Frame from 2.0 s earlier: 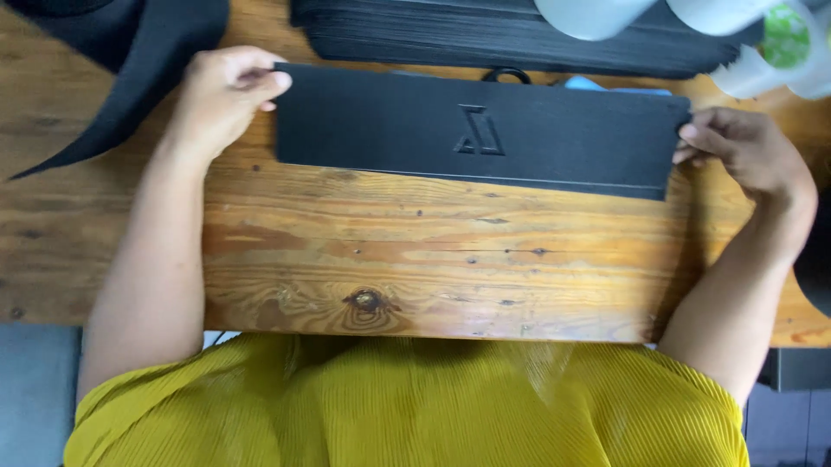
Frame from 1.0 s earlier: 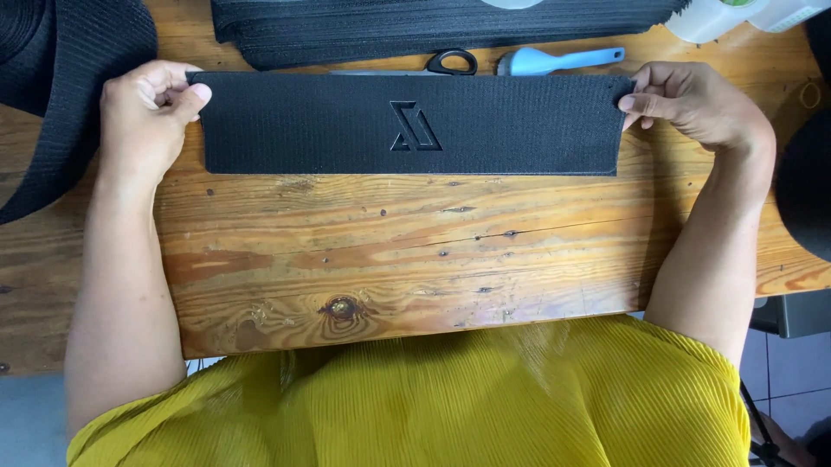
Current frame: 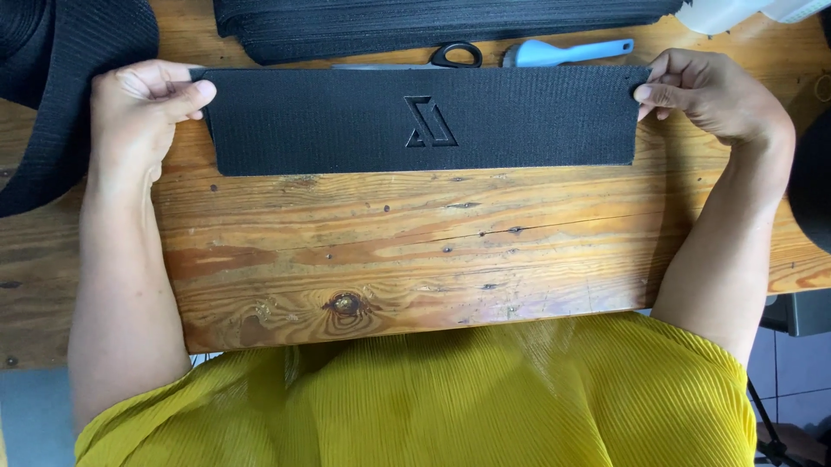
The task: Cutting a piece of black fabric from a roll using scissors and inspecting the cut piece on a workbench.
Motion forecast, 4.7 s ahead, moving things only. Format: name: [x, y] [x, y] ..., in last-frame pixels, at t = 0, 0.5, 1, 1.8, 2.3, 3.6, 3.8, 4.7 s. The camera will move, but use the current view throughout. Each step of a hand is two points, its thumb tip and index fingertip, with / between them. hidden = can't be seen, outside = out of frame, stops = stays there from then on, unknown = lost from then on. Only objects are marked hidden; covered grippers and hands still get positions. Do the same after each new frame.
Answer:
layered black fabric strips with embossed logo: [427, 121] [425, 121] [437, 119] [443, 115] [431, 116] [308, 183] [299, 188] [295, 184]
left hand: [212, 87]/[200, 70] [210, 85]/[201, 70] [216, 90]/[203, 75] [233, 99]/[224, 86] [223, 96]/[213, 89] [504, 117]/[501, 119] [497, 118]/[495, 114] [499, 119]/[486, 114]
right hand: [639, 92]/[649, 94] [637, 93]/[648, 100] [644, 85]/[653, 88] [650, 74]/[666, 74] [641, 82]/[653, 81] [510, 139]/[521, 142] [504, 141]/[512, 141] [505, 131]/[511, 133]

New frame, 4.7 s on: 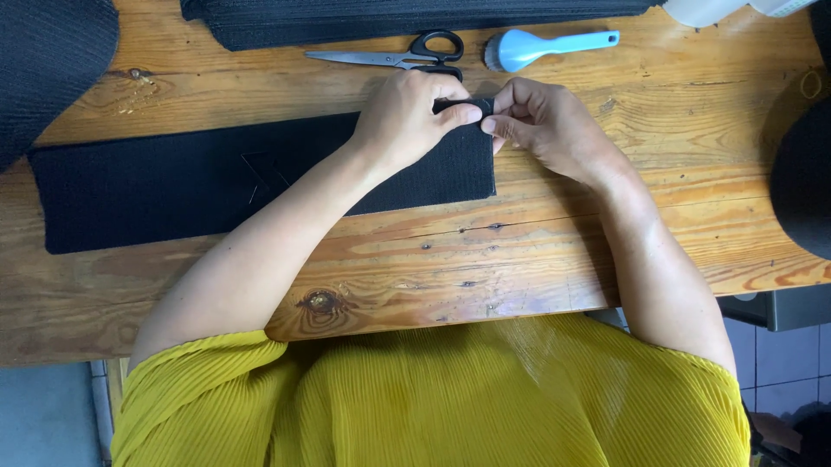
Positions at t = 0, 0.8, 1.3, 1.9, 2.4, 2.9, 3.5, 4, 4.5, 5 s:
layered black fabric strips with embossed logo: [266, 176] [258, 183] [266, 184] [458, 147] [482, 130] [483, 121] [475, 134] [476, 134] [235, 39] [306, 103]
left hand: [479, 110]/[467, 106] [475, 121]/[418, 118] [481, 121]/[436, 124] [317, 167]/[313, 145] [296, 154]/[302, 142] [285, 134]/[300, 122] [372, 151]/[368, 96] [501, 78]/[439, 94] unknown
right hand: [485, 123]/[491, 126] [476, 151]/[487, 156] [479, 143]/[495, 148] [645, 73]/[658, 84] [673, 65]/[693, 80] [676, 65]/[694, 83] [703, 34]/[714, 48] outside [451, 197]/[429, 166] [571, 104]/[585, 108]

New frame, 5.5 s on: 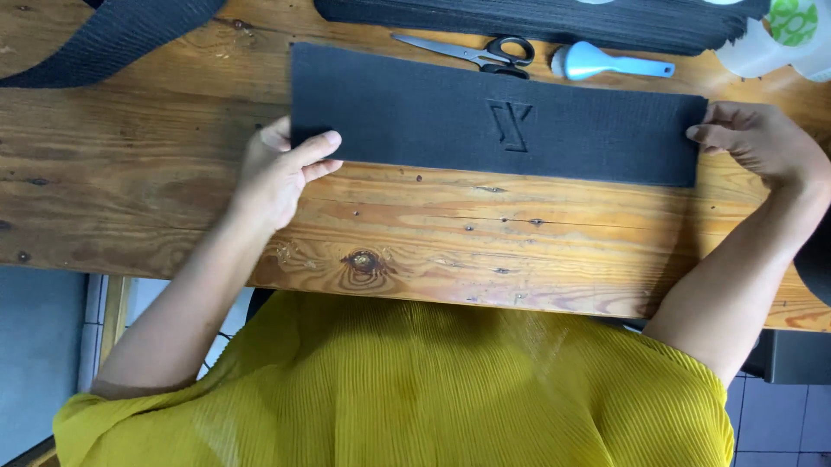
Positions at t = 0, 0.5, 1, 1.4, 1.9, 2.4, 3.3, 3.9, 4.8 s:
layered black fabric strips with embossed logo: [506, 123] [511, 122] [514, 119] [516, 119] [517, 119] [515, 118] [504, 118] [494, 117] [398, 145]
left hand: [334, 140]/[322, 132] [325, 130]/[327, 114] [318, 126]/[313, 107] [319, 129]/[315, 118] [323, 136]/[316, 117] [320, 137]/[312, 114] [310, 134]/[296, 90] [297, 134]/[285, 101] [192, 139]/[175, 102]
right hand: [688, 131]/[699, 138] [696, 123]/[697, 123] [698, 117]/[697, 113] [700, 109]/[702, 103] [703, 102]/[710, 91] [703, 100]/[713, 91] [694, 102]/[705, 92] [691, 100]/[704, 89] [595, 154]/[619, 131]

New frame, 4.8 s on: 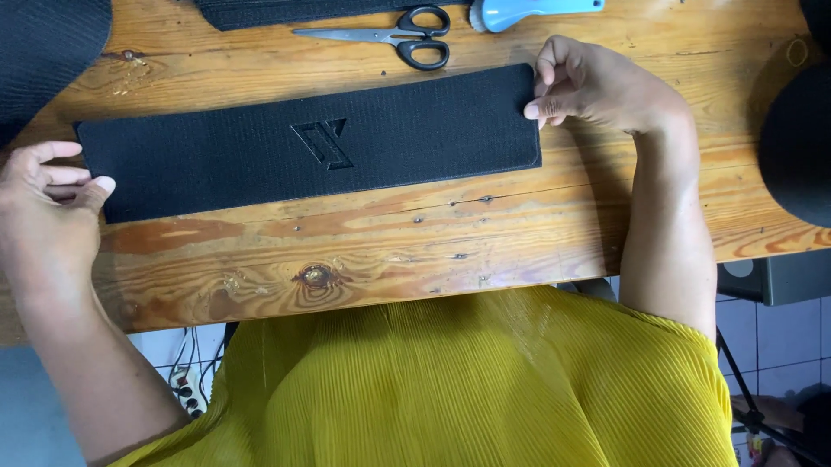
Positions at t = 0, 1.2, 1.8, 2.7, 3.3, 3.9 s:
layered black fabric strips with embossed logo: [321, 145] [279, 155] [276, 155] stops
left hand: [107, 183]/[75, 148] [474, 91]/[467, 73] [473, 91]/[473, 75] [474, 104]/[460, 88] [480, 110]/[433, 110] [476, 114]/[462, 85]
right hand: [530, 112]/[549, 83] [488, 123]/[514, 94] [487, 115]/[496, 122] [502, 86]/[493, 112] [484, 150]/[497, 168] [452, 26]/[448, 24]

